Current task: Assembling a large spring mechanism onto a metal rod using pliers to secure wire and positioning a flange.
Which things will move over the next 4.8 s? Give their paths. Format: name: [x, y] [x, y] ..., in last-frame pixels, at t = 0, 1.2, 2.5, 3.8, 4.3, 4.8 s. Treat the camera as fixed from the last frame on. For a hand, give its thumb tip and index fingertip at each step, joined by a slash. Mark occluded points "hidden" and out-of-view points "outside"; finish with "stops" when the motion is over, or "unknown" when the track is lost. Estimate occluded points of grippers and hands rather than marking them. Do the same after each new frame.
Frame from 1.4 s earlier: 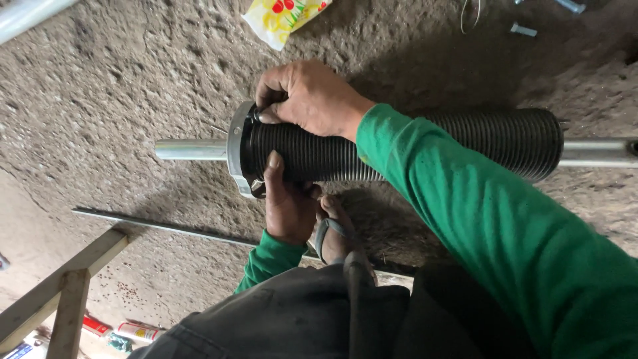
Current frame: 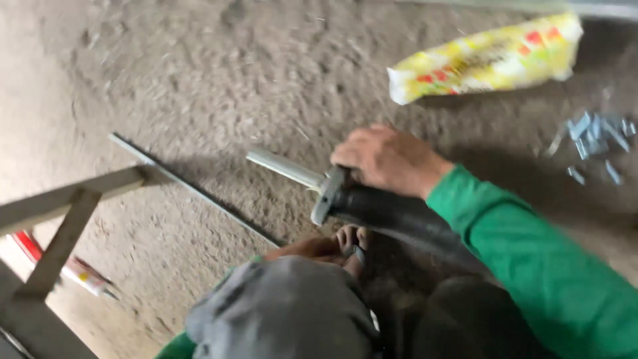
black coil spring with flange on metal rod: [424, 224] [447, 227] [439, 230] [435, 231] [437, 233] [450, 237]
left hand: [329, 229]/[337, 227] [336, 172]/[342, 165] [355, 180]/[360, 169] [353, 186]/[360, 173] [351, 184]/[357, 180] [353, 189]/[365, 174]
right hand: [344, 176]/[332, 159] [390, 175]/[365, 157] [395, 181]/[371, 160] [391, 182]/[371, 156] [391, 181]/[371, 160] [380, 190]/[380, 162]

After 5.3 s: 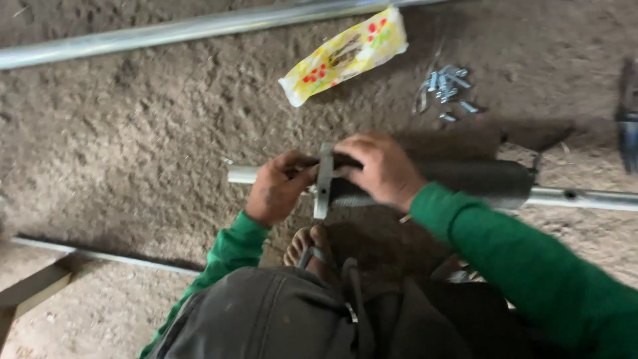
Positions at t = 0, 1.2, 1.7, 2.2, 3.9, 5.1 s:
black coil spring with flange on metal rod: [429, 182] [445, 193] stops
yellow floral plastic packet: [344, 56] [344, 56] [371, 75] [338, 102] stops
blue-handled pliers: [628, 118] hidden outside outside outside [463, 24]
Y-shaped socket wrench: [537, 153] [537, 153] [537, 153] [537, 153] hidden [597, 131]
left hand: [316, 173]/[316, 164] [384, 89]/[372, 64] [375, 85]/[379, 52] [476, 147]/[442, 97] outside [410, 79]/[391, 60]

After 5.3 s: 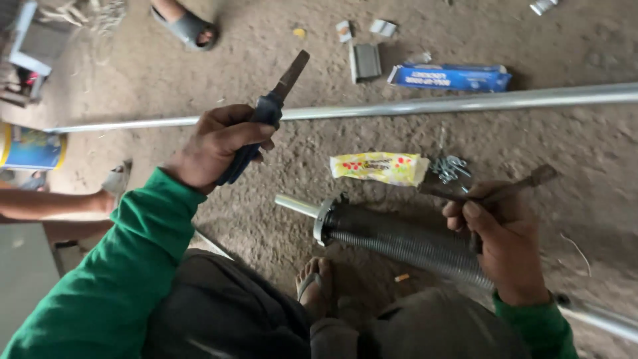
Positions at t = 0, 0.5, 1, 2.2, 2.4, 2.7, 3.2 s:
blue-handled pliers: [265, 114] [308, 122] [393, 190] [431, 213] [377, 195] [346, 186] [338, 182]
Y-shaped socket wrench: [478, 200] [420, 188] [366, 168] [237, 163] [235, 169] stops
left hand: [263, 131]/[272, 124] [310, 150]/[321, 137] [336, 226]/[341, 214] [242, 164]/[244, 171] [243, 162]/[243, 173] [244, 164]/[242, 171] [240, 165]/[238, 172]
right hand: [472, 208]/[473, 192] [431, 195]/[412, 174] [415, 199]/[398, 199] [429, 240]/[438, 236] [384, 219]/[391, 209] [353, 204]/[355, 187] [347, 201]/[348, 183]

